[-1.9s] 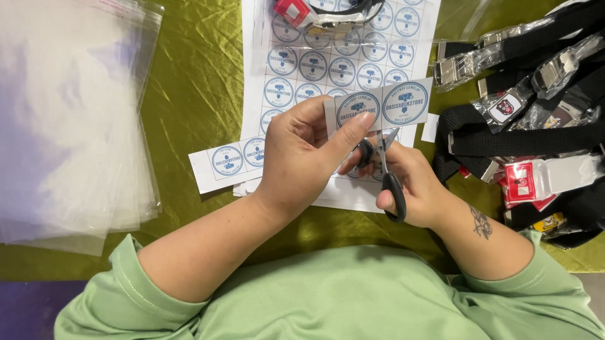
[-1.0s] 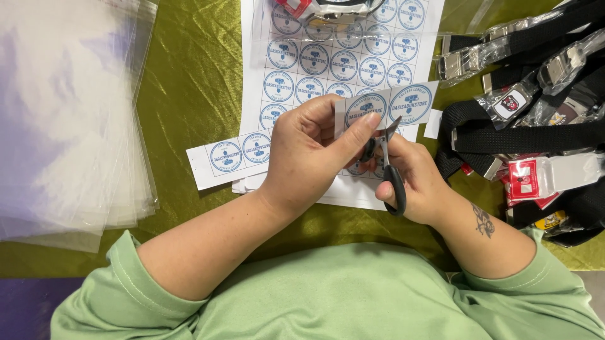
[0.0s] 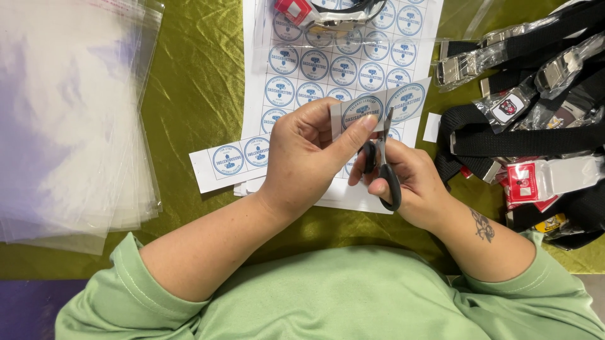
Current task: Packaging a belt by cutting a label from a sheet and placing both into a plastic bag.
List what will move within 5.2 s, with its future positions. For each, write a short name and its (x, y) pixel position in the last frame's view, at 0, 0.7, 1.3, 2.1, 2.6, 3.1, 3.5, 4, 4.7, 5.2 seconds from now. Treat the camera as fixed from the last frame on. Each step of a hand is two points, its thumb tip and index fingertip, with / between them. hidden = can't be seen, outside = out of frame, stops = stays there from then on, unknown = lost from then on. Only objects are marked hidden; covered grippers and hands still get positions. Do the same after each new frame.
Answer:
black-handled scissors: (381, 157) (375, 156) (373, 155) (375, 153) (376, 152) (377, 152) (372, 150) (359, 144) stops
round blue logo label: (406, 102) (393, 103) (393, 103) (397, 108) (399, 108) (400, 112) (382, 90) (357, 67) (515, 66) outside
square-cut blue logo label: (361, 112) (347, 119) (346, 118) (349, 122) (349, 121) (351, 123) (335, 101) (314, 70) (341, 132) (341, 132)
left hand: (371, 121)/(348, 146) (357, 112)/(349, 114) (356, 110)/(347, 115) (360, 113)/(351, 122) (360, 114)/(349, 120) (362, 115)/(351, 122) (349, 100)/(337, 102) (333, 73)/(327, 53) (359, 112)/(357, 101) (310, 68)/outside
right hand: (376, 187)/(360, 168) (362, 183)/(359, 179) (359, 181)/(363, 176) (361, 179)/(364, 174) (361, 176)/(367, 172) (365, 175)/(369, 173) (357, 176)/(365, 175) (372, 165)/(384, 148) (532, 69)/(540, 55) (474, 2)/outside

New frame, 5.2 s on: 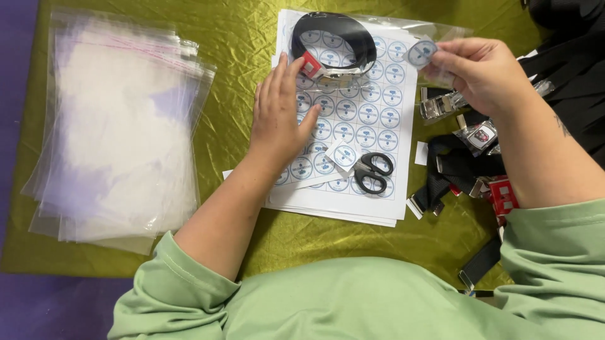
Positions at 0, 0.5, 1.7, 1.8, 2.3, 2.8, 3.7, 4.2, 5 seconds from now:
round blue logo label: (423, 54) (366, 91) (343, 88) (344, 88) (339, 92) (340, 94) (330, 99) (323, 92) (318, 86)
coiled black belt in a clear plastic bag: (334, 47) (328, 51) (323, 70) (323, 69) (322, 69) (321, 70) (315, 74) stops
left hand: (319, 109)/(300, 62) (316, 107)/(300, 62) (338, 115)/(321, 68) (338, 115)/(321, 69) (340, 112)/(314, 62) (343, 115)/(319, 66) (344, 116)/(315, 64) (345, 115)/(308, 62) (347, 116)/(311, 62)
right hand: (436, 61)/(428, 53) (380, 92)/(372, 88) (351, 99)/(349, 100) (354, 99)/(348, 99) (352, 101)/(347, 107) (350, 96)/(339, 107) (337, 106)/(343, 108) (338, 102)/(338, 101) (345, 103)/(326, 83)

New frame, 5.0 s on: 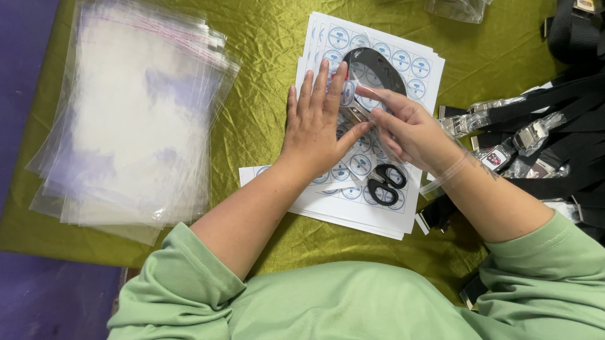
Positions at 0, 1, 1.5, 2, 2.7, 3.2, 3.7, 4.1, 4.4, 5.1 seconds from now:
round blue logo label: (347, 93) (349, 101) (347, 100) (342, 102) (362, 123) (376, 137) hidden hidden hidden hidden
coiled black belt in a clear plastic bag: (371, 84) (374, 87) (370, 88) (373, 87) (376, 93) (376, 99) (395, 106) (379, 118) (373, 111) (375, 112)
left hand: (370, 125)/(342, 67) (352, 129)/(336, 65) (352, 129)/(343, 71) (347, 126)/(341, 72) (366, 117)/(352, 89) (357, 99)/(336, 98) (356, 94)/(350, 61) (351, 83)/(352, 77) (345, 77)/(343, 71) (341, 78)/(339, 71)
right hand: (373, 112)/(355, 90) (412, 120)/(410, 97) (376, 136)/(358, 95) (398, 126)/(383, 99) (507, 123)/(515, 119) (427, 101)/(428, 101) (489, 95)/(484, 97) (468, 104)/(471, 98) (440, 102)/(438, 99) (446, 98)/(445, 93)

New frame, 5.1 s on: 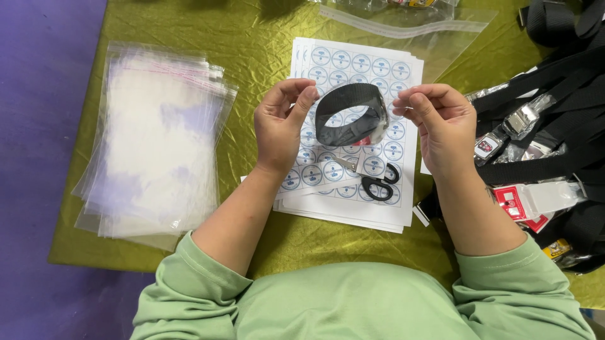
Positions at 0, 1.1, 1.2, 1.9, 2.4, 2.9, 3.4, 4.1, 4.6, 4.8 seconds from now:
coiled black belt in a clear plastic bag: (351, 114) (349, 116) (349, 116) (350, 116) (351, 116) (348, 129) (362, 104) (336, 106) stops
left hand: (313, 88)/(312, 83) (310, 88)/(311, 88) (310, 86)/(312, 83) (311, 86)/(311, 71) (312, 88)/(311, 83) (305, 96)/(305, 94) (263, 85)/(342, 83) (282, 86)/(327, 102) (285, 92)/(319, 107) (289, 81)/(321, 92)
right hand: (415, 94)/(414, 90) (417, 92)/(427, 96) (417, 92)/(424, 92) (415, 92)/(420, 81) (420, 88)/(417, 86) (419, 92)/(417, 92) (424, 99)/(422, 97) (417, 96)/(391, 104) (404, 101)/(386, 103) (399, 102)/(379, 102)

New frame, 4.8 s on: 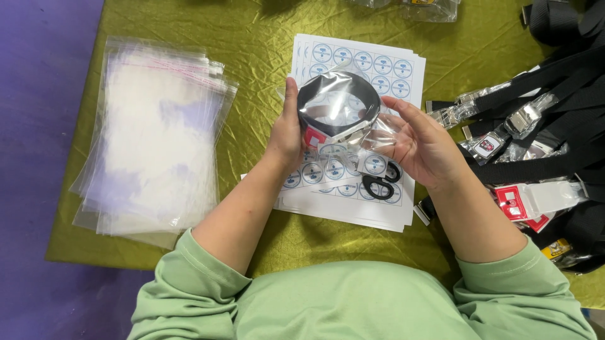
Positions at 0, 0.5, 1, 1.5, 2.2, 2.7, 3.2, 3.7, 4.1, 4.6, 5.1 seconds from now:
round blue logo label: (333, 151) hidden hidden hidden hidden hidden hidden hidden hidden outside outside
coiled black belt in a clear plastic bag: (338, 108) (357, 108) (365, 99) (368, 88) (361, 94) (363, 94) (360, 96) (369, 87) (481, 22) outside outside
left hand: (289, 78)/(322, 89) (308, 82)/(334, 94) (338, 97)/(338, 96) (343, 104)/(336, 92) (344, 105)/(325, 90) (338, 95)/(333, 99) (338, 101)/(334, 97) (322, 92)/(325, 81) (357, 138)/(344, 105) stops
right hand: (400, 100)/(380, 100) (385, 119)/(386, 100) (390, 114)/(390, 93) (395, 105)/(392, 93) (383, 113)/(383, 99) (387, 110)/(388, 98) (382, 116)/(383, 97) (395, 107)/(399, 91) (506, 49)/(506, 45) outside outside

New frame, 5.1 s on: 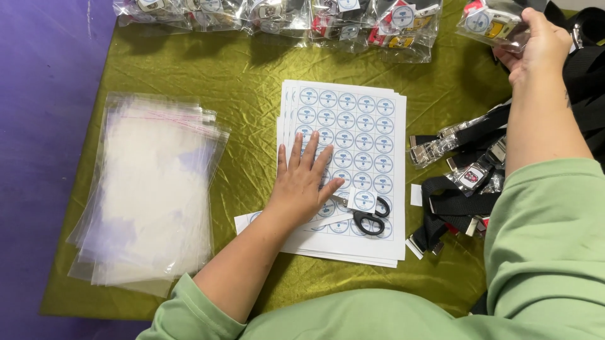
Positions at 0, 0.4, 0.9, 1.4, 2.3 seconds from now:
round blue logo label: (477, 23) (445, 40) (447, 46) (446, 48) (442, 51)
coiled black belt in a clear plastic bag: (494, 18) (467, 24) (464, 28) (459, 25) (457, 51)
right hand: (526, 11)/(528, 20) (482, 27)/(488, 32) (483, 28)/(483, 33) (447, 34)/(476, 12) (503, 100)/(519, 56)

